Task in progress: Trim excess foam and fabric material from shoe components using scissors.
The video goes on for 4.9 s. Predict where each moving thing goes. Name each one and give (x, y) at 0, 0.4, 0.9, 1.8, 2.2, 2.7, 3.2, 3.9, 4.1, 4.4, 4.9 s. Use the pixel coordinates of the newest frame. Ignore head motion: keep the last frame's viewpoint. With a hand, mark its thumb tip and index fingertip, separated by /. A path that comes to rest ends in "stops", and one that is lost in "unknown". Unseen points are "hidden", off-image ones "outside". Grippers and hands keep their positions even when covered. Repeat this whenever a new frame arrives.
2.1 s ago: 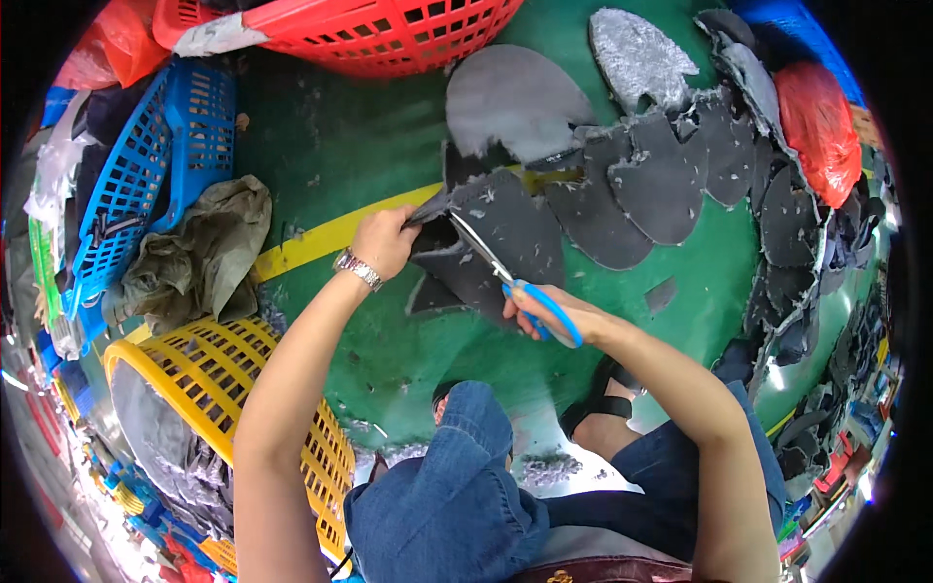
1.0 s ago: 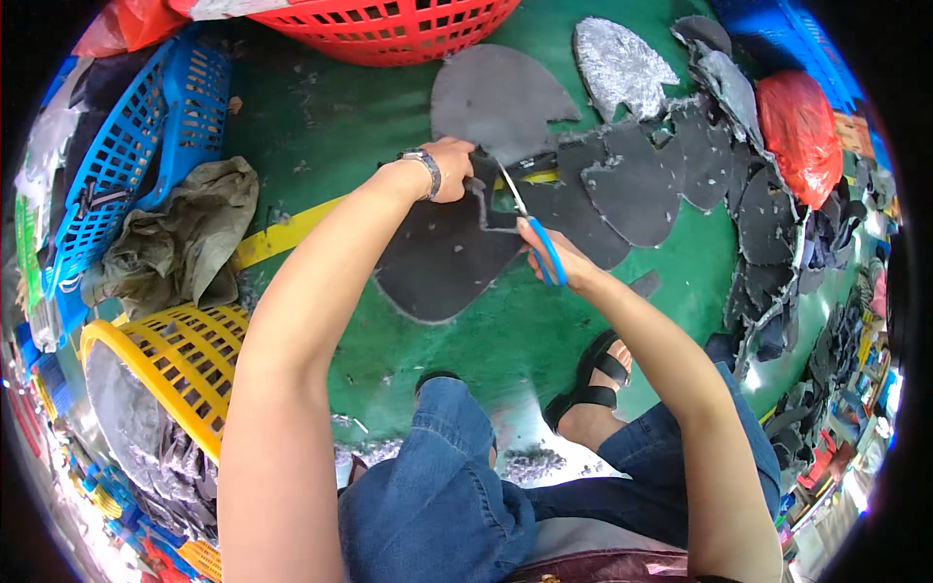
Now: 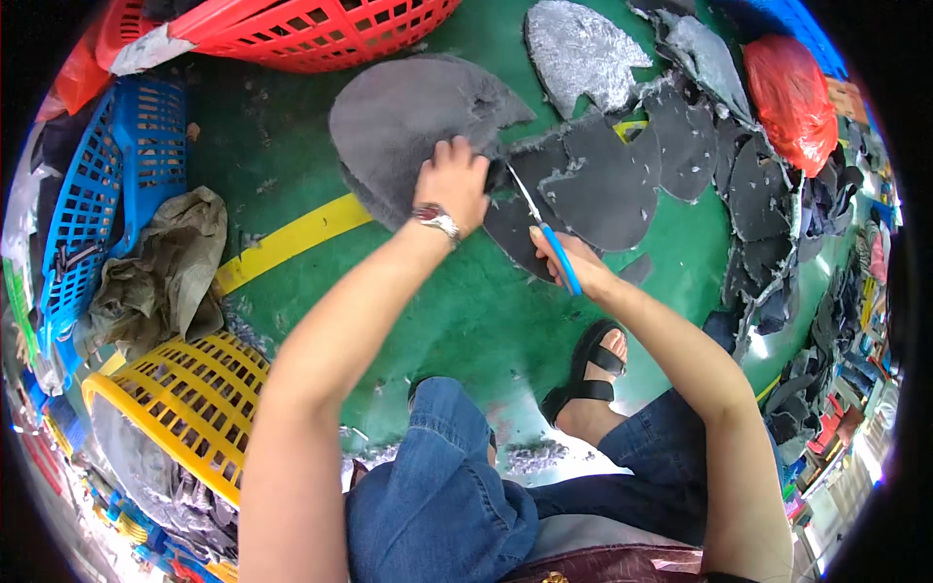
blue-handled scissors: (544, 229) (552, 240) (513, 262) (559, 238) (558, 248) (588, 228) (605, 210) (611, 226) (612, 228) stops
long strip of die-cut gray foam fabric: (656, 153) (662, 162) (647, 188) (677, 180) (679, 176) (679, 176) (679, 176) (692, 175) stops
dark gray foam shoe pieces: (408, 138) (395, 148) (367, 188) (495, 285) (470, 300) (531, 278) (532, 278) (533, 297) (536, 298) (533, 299) (529, 303)
smooth gray shoe piece: (445, 109) (430, 125) (393, 165) hidden hidden hidden hidden hidden hidden hidden hidden
left hand: (476, 190)/(473, 162) (449, 193)/(451, 186) (408, 235)/(410, 224) (480, 229)/(474, 210) (428, 272)/(431, 249) (510, 235)/(524, 220) (516, 223)/(518, 198) (515, 242)/(514, 224) (518, 243)/(516, 227) (516, 243)/(517, 234) (522, 243)/(523, 236)
right hand: (535, 231)/(546, 263) (543, 247)/(561, 269) (505, 270)/(528, 296) (550, 248)/(560, 277) (557, 256)/(572, 278) (580, 236)/(602, 250) (600, 208)/(610, 239) (607, 216)/(624, 263) (610, 214)/(626, 270) (610, 220)/(629, 275) (611, 223)/(631, 274)

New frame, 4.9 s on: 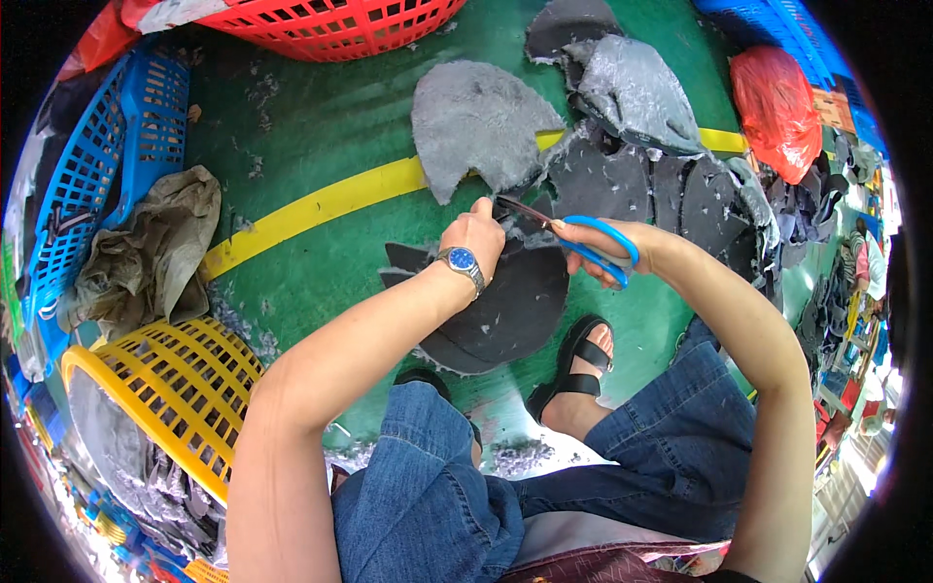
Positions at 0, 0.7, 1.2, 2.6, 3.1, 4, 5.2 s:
blue-handled scissors: (561, 230) (560, 231) (545, 246) (524, 227) (641, 207) (837, 163) (421, 290)
long strip of die-cut gray foam fabric: (644, 181) (642, 181) (640, 179) (605, 168) (605, 168) (638, 218) (558, 212)
fuzzy-backed gray shoe pieces: (480, 124) (480, 124) (480, 124) (480, 124) (435, 140) (440, 363) (337, 320)
left hand: (477, 243)/(478, 237) (473, 243)/(469, 242) (466, 249)/(465, 248) (266, 501)/(257, 482) (473, 227)/(477, 177) (374, 338)/(384, 336) (357, 252)/(344, 256)
right hand: (554, 220)/(579, 270) (549, 231)/(585, 274) (533, 265)/(586, 272) (513, 235)/(540, 259) (629, 215)/(635, 230) (824, 168)/(832, 174) (413, 292)/(436, 333)

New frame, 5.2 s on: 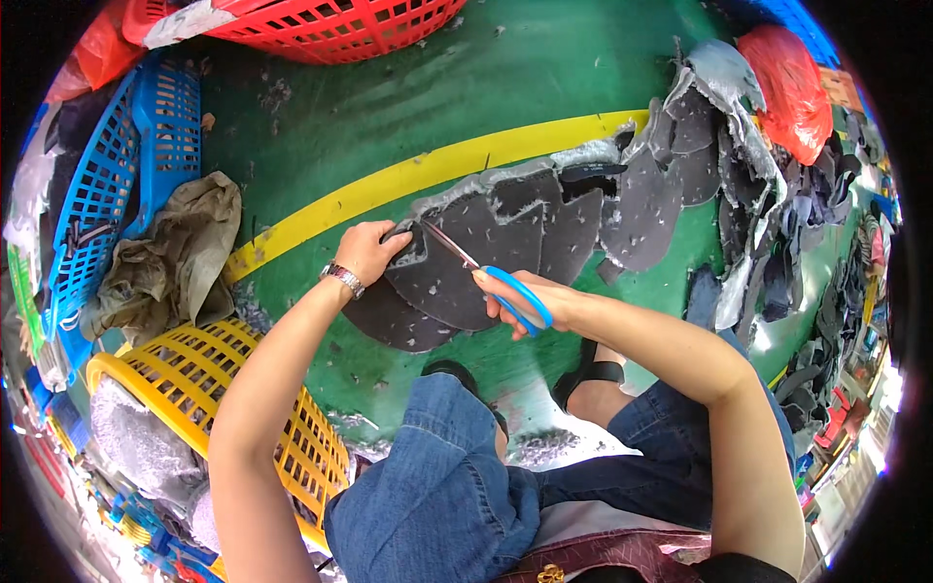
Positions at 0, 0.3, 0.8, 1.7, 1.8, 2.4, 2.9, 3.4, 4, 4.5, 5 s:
blue-handled scissors: (484, 271) (476, 278) (522, 263) (523, 259) (519, 255) (534, 263) (574, 243) (538, 245) (532, 260) (605, 246) (588, 245)
long strip of die-cut gray foam fabric: (620, 189) (621, 191) (625, 188) (640, 183) (640, 184) (638, 186) (635, 179) (626, 173) (631, 168) (646, 153) (651, 135)
fuzzy-backed gray shoe pieces: (397, 306) (393, 304) (308, 339) (436, 285) (437, 285) (428, 301) (484, 261) (463, 274) (461, 283) (502, 267) (497, 266)
left hand: (407, 235)/(391, 240) (404, 236)/(387, 244) (358, 294)/(347, 283) (451, 227)/(444, 197) (449, 237)/(432, 226) (424, 253)/(411, 244) (508, 210)/(497, 197) (476, 228)/(464, 217) (468, 243)/(453, 232) (527, 204)/(529, 197) (485, 206)/(492, 193)
right hand: (478, 273)/(499, 317) (472, 281)/(496, 323) (510, 265)/(519, 303) (516, 263)/(530, 290) (513, 264)/(530, 284) (529, 276)/(544, 285) (568, 253)/(592, 257) (533, 261)/(560, 261) (527, 278)/(551, 278) (604, 247)/(598, 281) (584, 247)/(580, 282)

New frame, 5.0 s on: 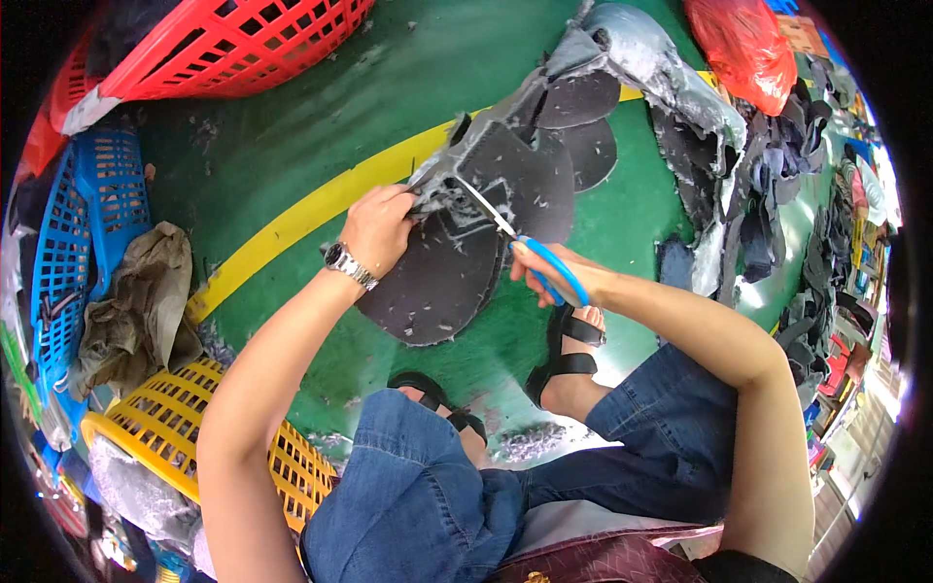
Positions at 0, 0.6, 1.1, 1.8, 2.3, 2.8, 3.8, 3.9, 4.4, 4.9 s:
blue-handled scissors: (520, 240) (509, 232) (545, 187) (519, 212) (549, 205) (443, 306) (413, 302) (413, 302) (399, 304) (416, 315)
long strip of die-cut gray foam fabric: (576, 109) (573, 104) (569, 97) (569, 97) (569, 97) (495, 161) (481, 165) (481, 166) (468, 172) (471, 177)
fuzzy-backed gray shoe pieces: (430, 277) (426, 285) (221, 340) (226, 530) hidden hidden hidden hidden hidden hidden
dark gray foam shoe pieces: hidden hidden (456, 225) (456, 225) (456, 225) (352, 324) (333, 330) (333, 331) (327, 341) (331, 353)
left hand: (406, 218)/(412, 203) (410, 232)/(406, 217) (194, 333)/(172, 323) (274, 537)/(245, 525) (444, 159)/(402, 93) (349, 288)/(343, 291) (331, 287)/(331, 291) (329, 287)/(330, 289) (324, 296)/(327, 293) (331, 317)/(328, 313)
right hand: (513, 245)/(521, 280) (501, 252)/(542, 249) (541, 205)/(559, 217) (514, 229)/(533, 231) (545, 223)/(563, 227) (437, 330)/(469, 328) (407, 323)/(447, 313) (406, 325)/(447, 315) (391, 324)/(435, 315) (406, 337)/(454, 324)

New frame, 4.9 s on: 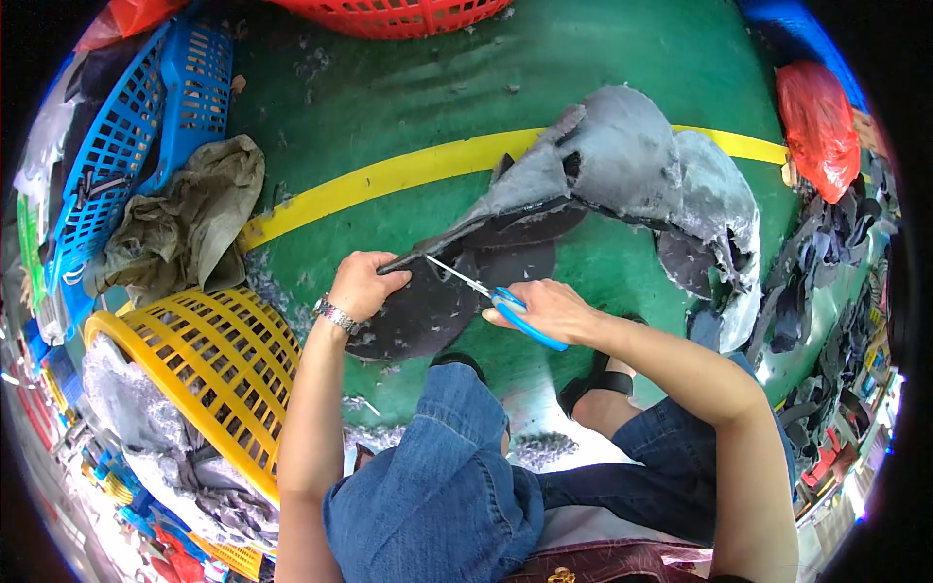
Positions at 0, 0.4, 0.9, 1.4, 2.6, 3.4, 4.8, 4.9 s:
blue-handled scissors: (496, 297) (572, 309) (709, 238) (834, 112) (516, 294) (506, 285) (472, 293) (469, 292)
long strip of die-cut gray foam fabric: (590, 182) (616, 178) (600, 185) (693, 237) (602, 181) (599, 182) (564, 178) (566, 179)
dark gray foam shoe pieces: (410, 312) (414, 312) (439, 279) (525, 329) (430, 311) (429, 314) (399, 329) (401, 329)
left hand: (407, 278)/(401, 274) (426, 315)/(435, 301) (430, 247)/(436, 243) (512, 274)/(528, 268) (434, 266)/(434, 255) (433, 268)/(429, 259) (390, 275)/(390, 252) (391, 275)/(389, 251)
right hand: (485, 315)/(525, 316) (567, 334)/(584, 313) (714, 248)/(727, 239) (835, 116)/(842, 100) (508, 305)/(536, 320) (495, 300)/(523, 313) (465, 306)/(495, 315) (459, 306)/(492, 315)

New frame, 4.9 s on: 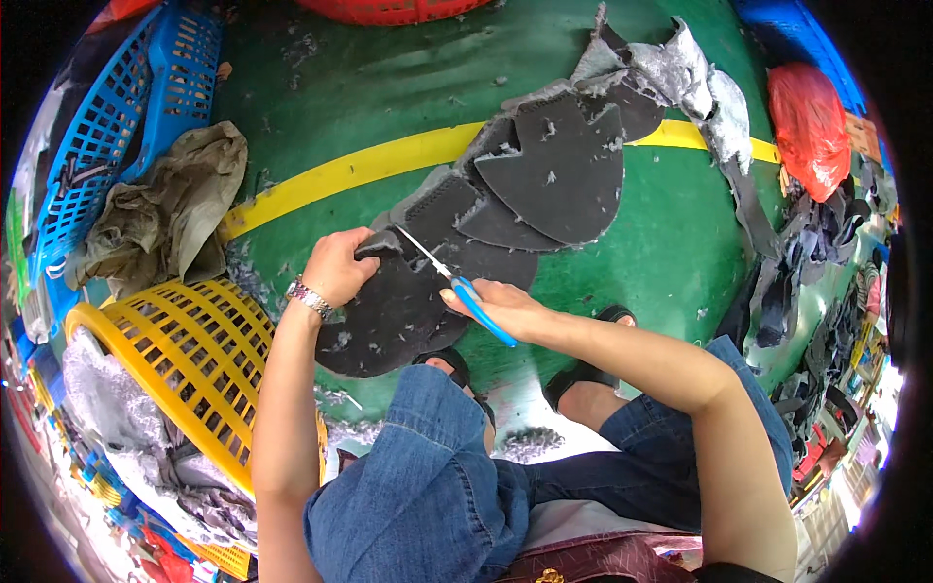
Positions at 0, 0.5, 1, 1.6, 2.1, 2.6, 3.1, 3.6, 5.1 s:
blue-handled scissors: (453, 281) (501, 277) (497, 203) (483, 218) (478, 210) (528, 199) (508, 168) (497, 157) (541, 162)
long strip of die-cut gray foam fabric: (554, 168) (556, 162) (556, 162) (558, 125) (551, 121) (549, 115) (563, 101) stops
dark gray foam shoe pieces: (383, 318) (369, 338) (421, 258) (413, 272) (413, 275) (397, 334) (549, 369) (451, 241) (208, 486)
left hand: (373, 264)/(372, 239) (326, 292)/(330, 270) (412, 191)/(415, 172) (389, 224)/(387, 207) (383, 233)/(381, 216) (388, 320)/(405, 254) (479, 360)/(496, 337) (430, 189)/(431, 159) (310, 515)/(311, 503)
right hand: (444, 295)/(477, 305) (489, 289)/(510, 304) (488, 210)/(509, 241) (484, 241)/(514, 222) (478, 234)/(507, 210) (511, 219)/(536, 222) (503, 171)/(525, 206) (486, 159)/(499, 198) (530, 169)/(548, 195)

